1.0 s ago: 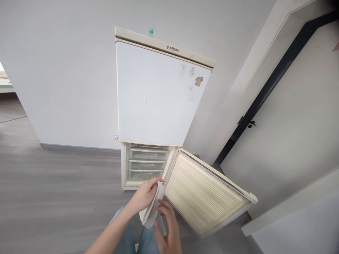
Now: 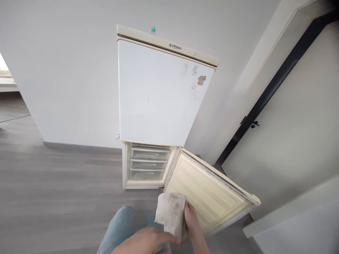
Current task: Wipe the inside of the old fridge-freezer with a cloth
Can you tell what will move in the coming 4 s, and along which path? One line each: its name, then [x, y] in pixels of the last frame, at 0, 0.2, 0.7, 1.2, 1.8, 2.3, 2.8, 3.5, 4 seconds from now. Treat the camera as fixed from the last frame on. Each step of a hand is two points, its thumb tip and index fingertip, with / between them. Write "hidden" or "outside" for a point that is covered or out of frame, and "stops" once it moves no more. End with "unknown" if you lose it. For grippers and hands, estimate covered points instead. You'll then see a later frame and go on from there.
stained white cloth: [172, 213] [172, 211] [169, 215] [174, 216] [175, 217] [173, 205] [168, 208] [172, 205] [172, 207]
left hand: [170, 251]/[184, 242] [159, 216]/[166, 211] [155, 202]/[150, 209] [158, 201]/[167, 215] [165, 206]/[168, 196] [160, 199]/[169, 202] [158, 192]/[168, 194] [159, 196]/[170, 195] [163, 199]/[172, 199]
right hand: [180, 197]/[175, 201] [182, 198]/[178, 199] [181, 207]/[175, 197] [186, 206]/[181, 201] [189, 197]/[179, 198] [188, 199]/[183, 191] [182, 198]/[179, 192] [189, 195]/[185, 186] unknown

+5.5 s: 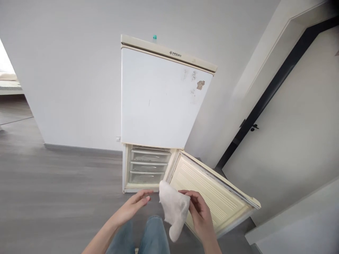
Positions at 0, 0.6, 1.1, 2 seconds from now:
stained white cloth: [174, 207] [168, 209] [162, 212] [165, 217]
left hand: [149, 196]/[154, 190] [154, 198]/[152, 202] [155, 198]/[157, 186] [152, 208]/[153, 205]

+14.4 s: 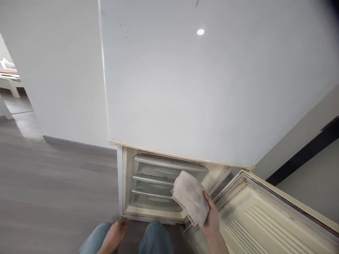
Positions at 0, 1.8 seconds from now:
stained white cloth: [191, 198] [254, 204]
clear plastic freezer drawer: [168, 171] [169, 191]
left hand: [129, 223]/[132, 222] [165, 202]/[169, 206]
right hand: [201, 192]/[197, 190] [258, 214]/[254, 196]

